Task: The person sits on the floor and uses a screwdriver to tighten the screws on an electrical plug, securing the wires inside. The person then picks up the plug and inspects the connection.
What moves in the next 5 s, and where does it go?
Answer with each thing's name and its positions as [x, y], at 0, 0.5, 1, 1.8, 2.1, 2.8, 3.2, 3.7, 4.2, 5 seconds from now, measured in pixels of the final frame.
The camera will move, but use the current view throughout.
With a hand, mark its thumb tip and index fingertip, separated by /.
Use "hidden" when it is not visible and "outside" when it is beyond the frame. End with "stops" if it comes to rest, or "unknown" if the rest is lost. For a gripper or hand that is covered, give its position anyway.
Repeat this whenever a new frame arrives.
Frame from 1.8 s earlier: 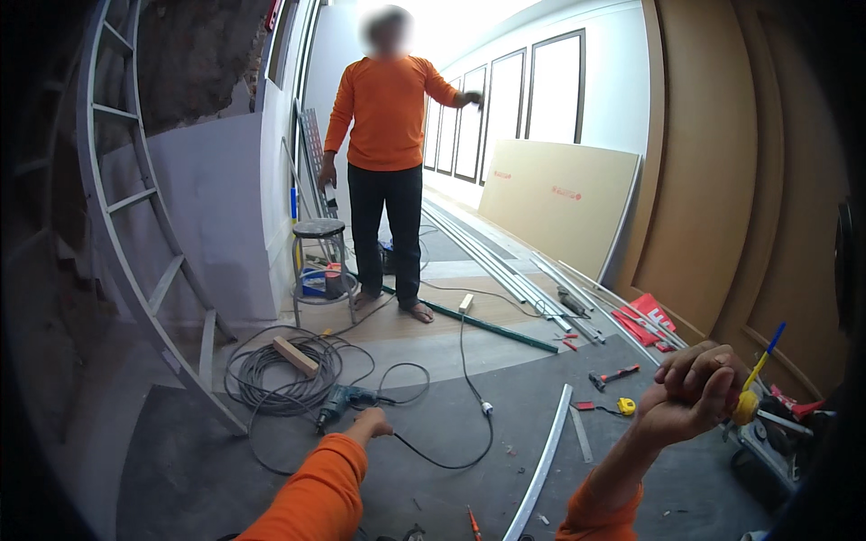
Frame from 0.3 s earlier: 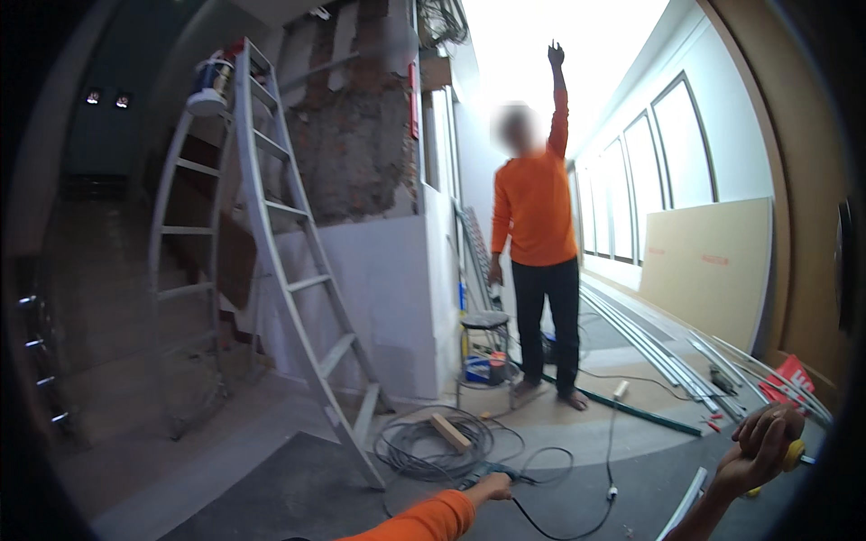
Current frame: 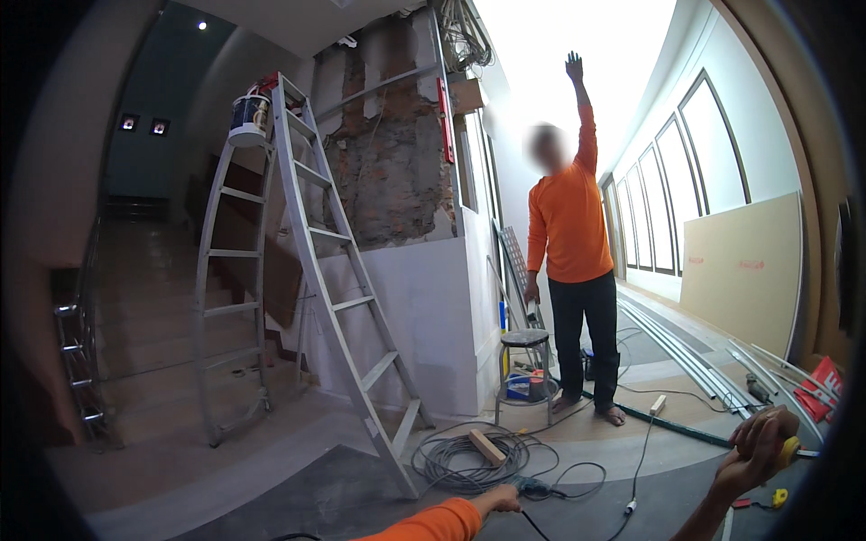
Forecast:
red and yellow screwdriver: [786, 450] hidden hidden hidden [810, 405] hidden hidden hidden hidden hidden
black power cable: [536, 527] outside stops

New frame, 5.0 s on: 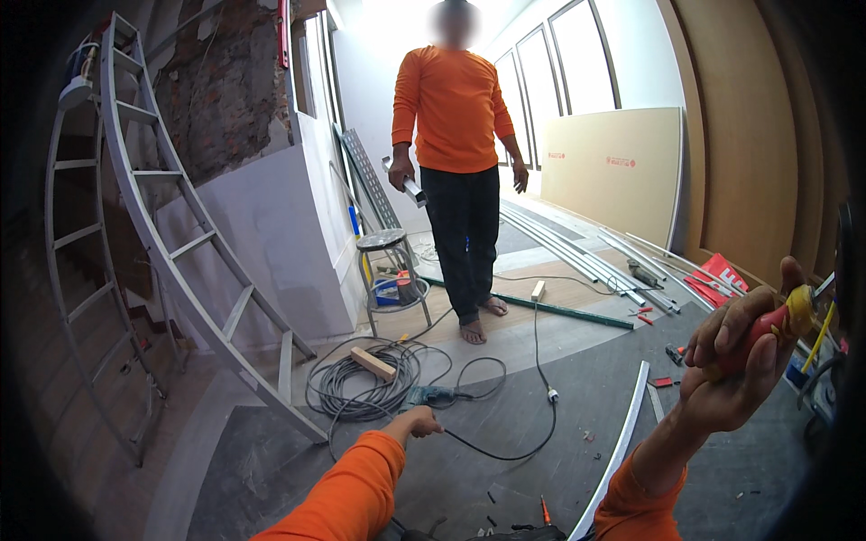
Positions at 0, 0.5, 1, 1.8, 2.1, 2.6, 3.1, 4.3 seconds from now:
red and yellow screwdriver: [793, 314] [797, 316] [795, 317] [785, 313] [783, 313] [786, 316] [785, 317] [776, 310]
right hand: [777, 341]/[784, 251] [780, 342]/[788, 253] [780, 344]/[786, 253] [769, 335]/[773, 246] [766, 337]/[773, 247] [771, 341]/[771, 248] [770, 339]/[770, 248] [759, 330]/[763, 245]

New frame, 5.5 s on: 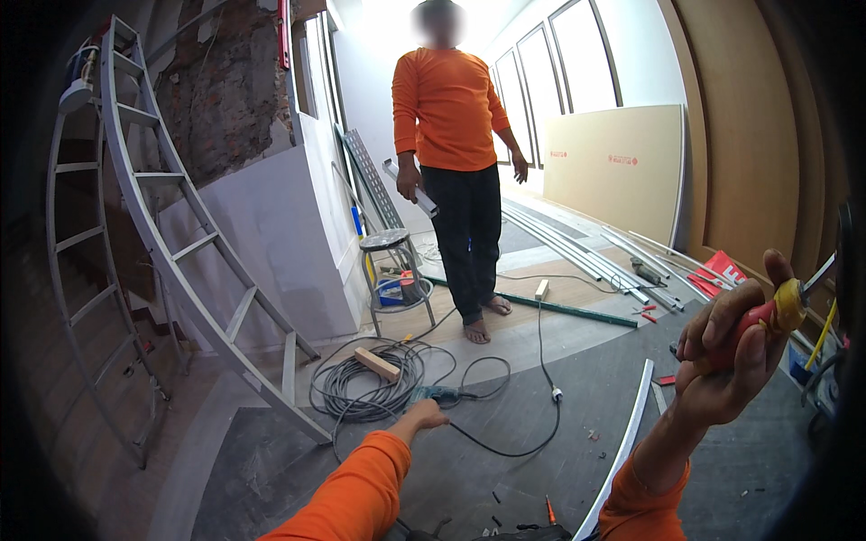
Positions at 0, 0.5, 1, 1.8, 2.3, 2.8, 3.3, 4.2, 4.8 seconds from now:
red and yellow screwdriver: [782, 310] [771, 309] [734, 277] [606, 321] [563, 342] [546, 334] [553, 340] [563, 334] [552, 305]
plug insert with metal pins: hidden hidden hidden [508, 307] [504, 325] [500, 308] [515, 314] [507, 323] [494, 304]
black power cable: [506, 454] [507, 455] [509, 455] [505, 359] [504, 372] [514, 355] [531, 338] [531, 349] [516, 348]
left hand: [447, 422]/[434, 418] [450, 421]/[439, 415] [450, 423]/[440, 416] [516, 280]/[516, 304] [513, 300]/[512, 324] [501, 271]/[504, 304] [511, 273]/[527, 309] [496, 287]/[515, 322] [496, 284]/[510, 298]
right hand: [770, 330]/[767, 239] [756, 325]/[759, 240] [706, 292]/[721, 222] [613, 350]/[621, 312] [574, 359]/[575, 332] [555, 349]/[554, 339] [531, 354]/[543, 347] [539, 354]/[552, 344] [560, 330]/[566, 292]

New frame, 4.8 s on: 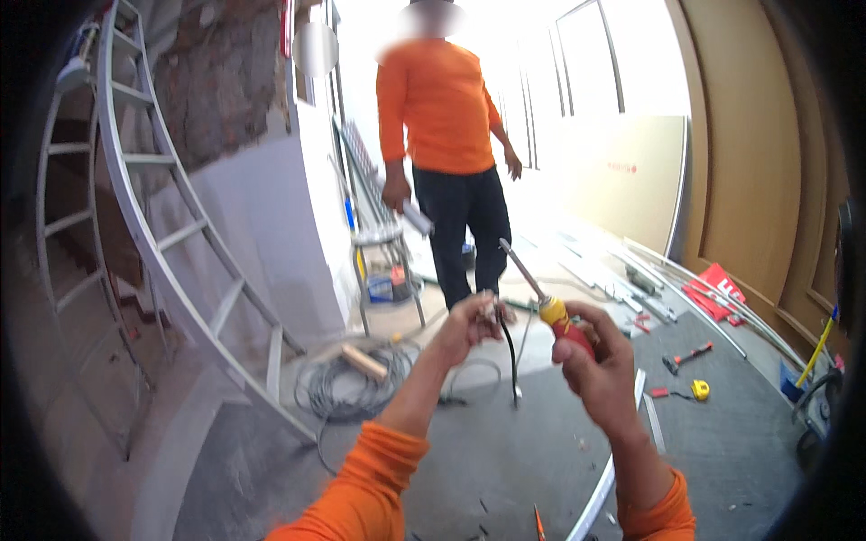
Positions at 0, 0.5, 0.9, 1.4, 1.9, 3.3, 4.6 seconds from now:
red and yellow screwdriver: [556, 318] hidden [576, 327] [540, 345] [537, 344] [527, 343] [522, 344]
plug insert with metal pins: [491, 311] [500, 305] [481, 308] [468, 302] [473, 300] [460, 303] [468, 304]
black power cable: [513, 358] [519, 364] [491, 368] [483, 358] [489, 361] [483, 360] [481, 369]
left hand: [495, 291]/[509, 306] [509, 302]/[513, 301] [462, 287]/[482, 304] [445, 266]/[477, 299] [455, 267]/[480, 293] [443, 277]/[467, 300] [460, 280]/[477, 302]
right hand: [564, 345]/[572, 304] [754, 448]/[778, 347] [586, 363]/[596, 321] [560, 370]/[556, 336] [556, 366]/[552, 334] [530, 365]/[538, 344] [545, 360]/[533, 341]

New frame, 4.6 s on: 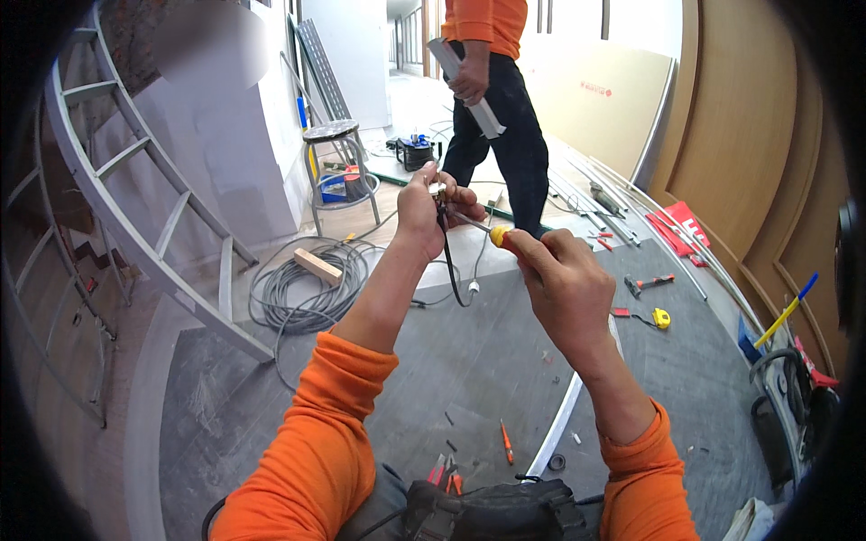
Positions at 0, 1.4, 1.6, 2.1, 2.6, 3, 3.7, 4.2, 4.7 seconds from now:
red and yellow screwdriver: [503, 238] [494, 247] [496, 241] [495, 253] [521, 385] hidden hidden hidden [520, 400]
plug insert with metal pins: [437, 191] [432, 191] [437, 193] [438, 201] [320, 402] [336, 440] [372, 510] [385, 506] [351, 406]
white plug housing: [474, 287] [474, 287] [474, 287] [474, 287] [474, 287] [474, 287] [440, 275] [426, 290] [383, 398]
black power cable: [451, 266] [434, 269] [436, 269] [441, 278] [421, 378] [406, 394] [440, 392] [443, 411] [428, 354]
left hand: [428, 164]/[449, 188] [430, 163]/[442, 191] [434, 164]/[447, 193] [436, 170]/[447, 203] [299, 386]/[315, 401] [328, 472]/[339, 475] [371, 512]/[383, 502] [384, 505]/[395, 498] [353, 409]/[356, 395]
right hand: [529, 259]/[517, 235] [513, 269]/[506, 242] [522, 259]/[509, 239] [504, 255]/[499, 260] [523, 395]/[527, 382] [496, 375]/[502, 367] [460, 302]/[469, 297] [450, 324]/[444, 330] [395, 397]/[380, 386]

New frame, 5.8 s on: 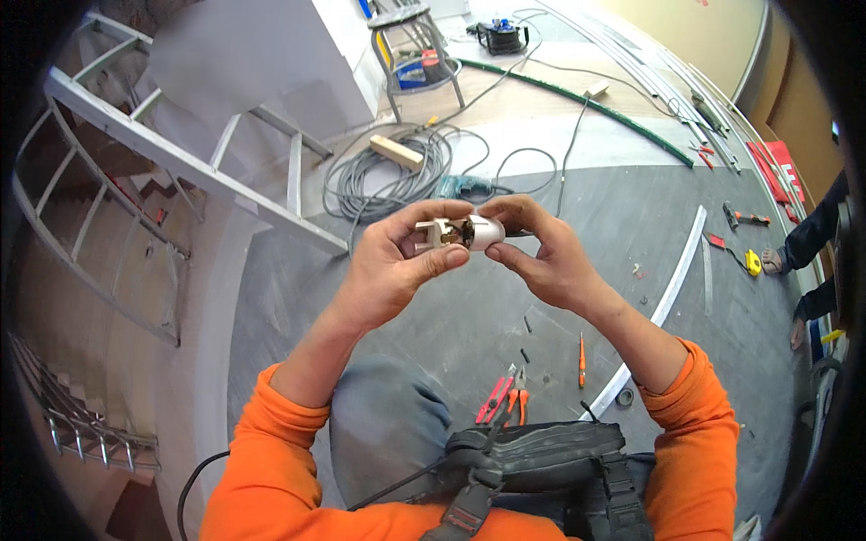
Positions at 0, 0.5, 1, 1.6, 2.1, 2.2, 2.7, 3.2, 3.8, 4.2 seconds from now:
plug insert with metal pins: [441, 234] [472, 153] [494, 165] [485, 157] [461, 175] [455, 183] [469, 177] [471, 170] [469, 178] [473, 178]
white plug housing: [484, 233] [513, 167] [527, 174] [517, 167] [500, 186] [497, 192] [506, 186] [531, 182] [502, 186] [497, 185]
black power cable: [520, 234] [623, 168] [558, 194] [549, 185] [621, 218] [617, 219] [625, 212] [615, 224] [610, 231] [611, 224]
left hand: [467, 255]/[466, 207] [478, 179]/[474, 129] [497, 195]/[492, 139] [482, 176]/[476, 138] [465, 152]/[445, 178] [465, 155]/[442, 189] [464, 155]/[456, 175] [456, 144]/[447, 171] [463, 153]/[455, 174] [475, 156]/[455, 175]
right hand: [487, 253]/[486, 212] [505, 193]/[497, 143] [514, 200]/[523, 152] [507, 194]/[510, 148] [490, 207]/[482, 169] [489, 208]/[482, 182] [499, 195]/[489, 170] [505, 200]/[513, 170] [488, 210]/[489, 168] [488, 208]/[493, 166]

